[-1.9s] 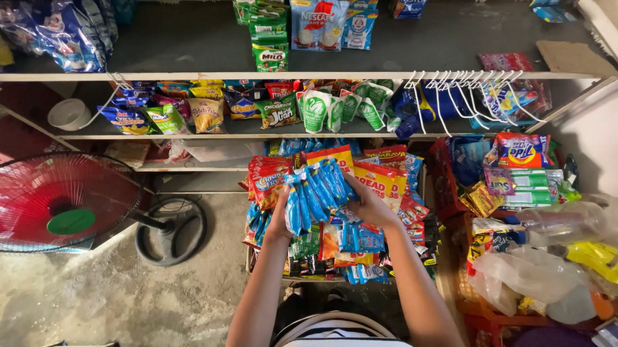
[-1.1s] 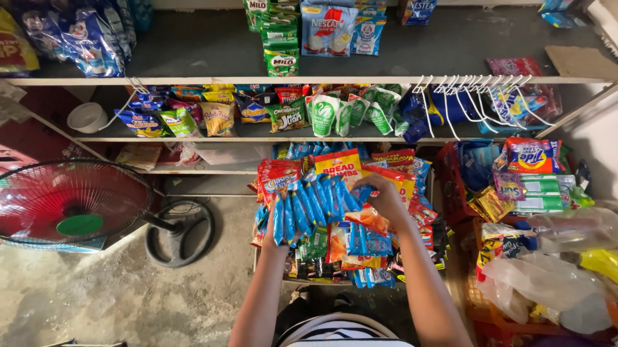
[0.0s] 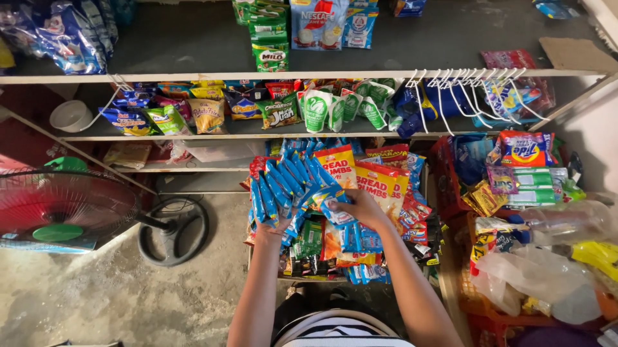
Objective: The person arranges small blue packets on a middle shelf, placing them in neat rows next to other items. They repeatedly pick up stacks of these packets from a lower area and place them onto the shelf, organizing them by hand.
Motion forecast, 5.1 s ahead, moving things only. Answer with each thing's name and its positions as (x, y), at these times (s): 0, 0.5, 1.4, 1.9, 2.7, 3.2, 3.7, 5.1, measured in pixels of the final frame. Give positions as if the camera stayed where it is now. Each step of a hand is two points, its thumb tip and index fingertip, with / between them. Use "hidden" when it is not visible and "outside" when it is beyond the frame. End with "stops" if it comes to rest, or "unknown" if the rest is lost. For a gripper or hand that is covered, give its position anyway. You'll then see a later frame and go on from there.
bunch of blue milk sachets: (294, 190) (299, 186) (336, 197) (321, 210) (329, 213) (327, 218) (318, 217) (334, 176)
left hand: (275, 174)/(286, 162) (295, 177)/(297, 165) (309, 181)/(330, 177) (353, 232)/(334, 190) (315, 202)/(338, 194) (360, 233)/(339, 200) (297, 199)/(328, 188) (336, 196)/(321, 146)
right hand: (331, 206)/(338, 203) (355, 208)/(353, 195) (362, 182)/(373, 171) (338, 191)/(337, 169) (350, 190)/(342, 186) (350, 193)/(339, 195) (321, 214)/(322, 181) (337, 201)/(372, 145)

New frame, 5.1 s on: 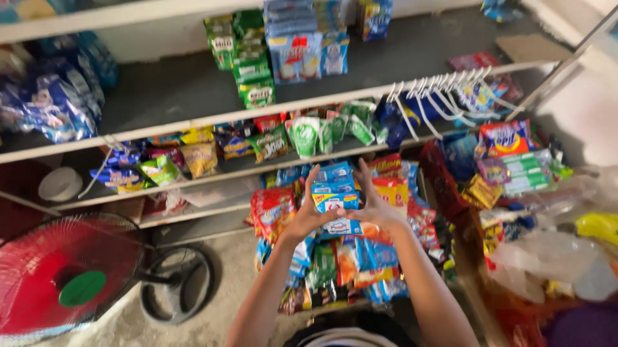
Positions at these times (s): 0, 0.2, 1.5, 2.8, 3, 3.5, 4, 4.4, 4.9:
bunch of blue milk sachets: (335, 193) (349, 145) (349, 64) stops
left hand: (341, 211)/(319, 166) (357, 174)/(333, 117) (359, 84)/(336, 42) (367, 69)/(347, 34) (360, 59)/(330, 37) (340, 41)/(324, 38) (356, 66)/(324, 46) (339, 60)/(319, 46) (334, 45)/(324, 37)
right hand: (343, 216)/(366, 158) (358, 177)/(385, 110) (366, 37)/(359, 44) (352, 46)/(351, 48) (348, 47)/(352, 41) (362, 56)/(365, 47) (349, 86)/(366, 46) (364, 54)/(358, 42) (365, 36)/(355, 30)

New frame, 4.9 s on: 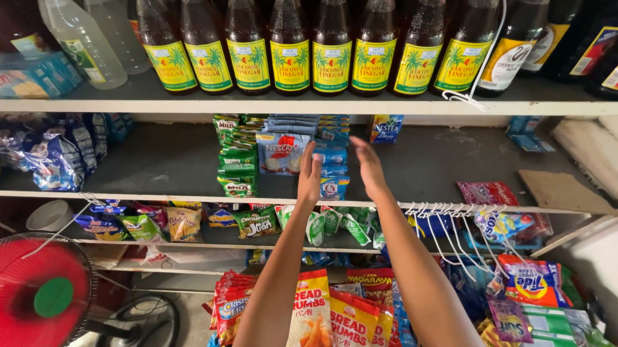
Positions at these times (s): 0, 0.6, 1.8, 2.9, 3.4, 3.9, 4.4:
bunch of blue milk sachets: (332, 173) (333, 170) (328, 165) (331, 170) (330, 175) (333, 189) (333, 175)
left hand: (318, 156)/(313, 142) (318, 157)/(311, 143) (313, 163)/(307, 154) (312, 162)/(319, 161) (303, 176)/(308, 169) (310, 201)/(315, 199) (326, 199)/(316, 184)
right hand: (355, 150)/(348, 140) (353, 160)/(346, 140) (324, 179)/(350, 160) (336, 177)/(347, 166) (326, 206)/(350, 169) (334, 219)/(360, 189) (343, 193)/(351, 188)

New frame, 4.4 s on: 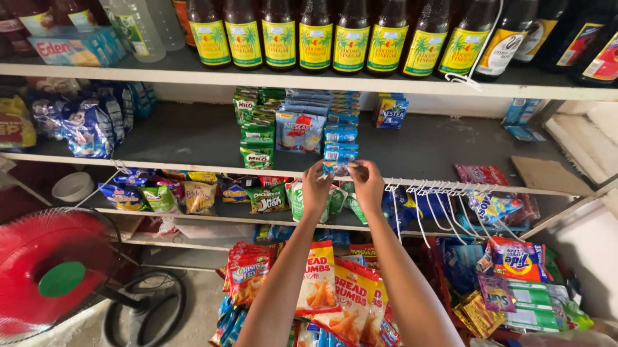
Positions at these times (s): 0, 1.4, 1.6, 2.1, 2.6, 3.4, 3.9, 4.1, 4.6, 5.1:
left hand: (333, 174)/(323, 160) (333, 162)/(326, 138) (330, 163)/(326, 156) (332, 170)/(330, 159) (328, 168)/(323, 159) (331, 170)/(320, 166) (348, 170)/(345, 144) (351, 173)/(345, 141) (333, 218)/(327, 190) (298, 330)/(300, 296)
right hand: (349, 168)/(356, 163) (352, 168)/(352, 160) (352, 172)/(346, 163) (347, 175)/(347, 172) (346, 168)/(354, 167) (343, 168)/(352, 171) (351, 181)/(356, 153) (353, 185)/(356, 155) (339, 215)/(341, 187) (306, 319)/(301, 292)

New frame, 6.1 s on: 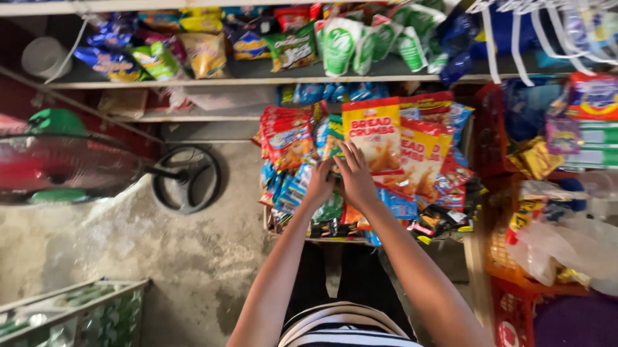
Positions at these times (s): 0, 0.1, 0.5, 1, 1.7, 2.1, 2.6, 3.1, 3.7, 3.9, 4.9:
bunch of blue milk sachets: (295, 189) (295, 189) (294, 190) (272, 176) (244, 213) (254, 216) (255, 191) (258, 192) (239, 217) (247, 206) (254, 172)
red and yellow bread crumbs bag: (372, 135) (359, 134) stops
left hand: (333, 176)/(333, 158) (319, 180)/(321, 163) (296, 192)/(299, 177) (311, 168)/(305, 157) (303, 178)/(279, 156) (305, 175)/(298, 155) (305, 154)/(281, 132) (304, 146)/(286, 130) (292, 173)/(279, 147) (298, 166)/(279, 132) (278, 132)/(281, 127)
right hand: (342, 177)/(334, 157) (334, 179)/(325, 164) (318, 185)/(323, 160) (317, 166)/(322, 150) (313, 162)/(313, 147) (310, 164)/(309, 151) (297, 176)/(302, 163) (294, 190)/(298, 174) (312, 158)/(306, 142) (305, 159)/(304, 143) (314, 167)/(311, 153)

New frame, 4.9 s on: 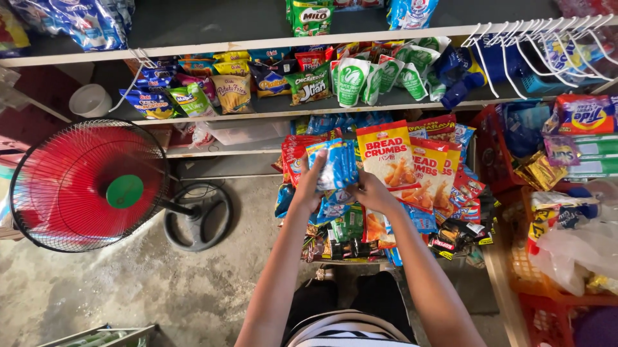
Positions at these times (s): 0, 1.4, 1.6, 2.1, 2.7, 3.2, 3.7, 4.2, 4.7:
bunch of blue milk sachets: (333, 167) (343, 188) (333, 181) (349, 141) (440, 116) (449, 131) (466, 120) (467, 135) (456, 142)
left hand: (321, 155)/(318, 154) (334, 180)/(328, 165) (323, 170)/(319, 158) (324, 126)/(344, 124) (421, 99)/(437, 102) (439, 114)/(447, 119) (476, 98)/(476, 99) (450, 116)/(455, 104) (426, 132)/(438, 130)
right hand: (350, 188)/(346, 176) (343, 181)/(342, 161) (345, 174)/(342, 164) (381, 143)/(375, 132) (475, 126)/(466, 121) (473, 149)/(467, 132) (453, 147)/(449, 142) (496, 113)/(492, 103) (484, 125)/(478, 113)

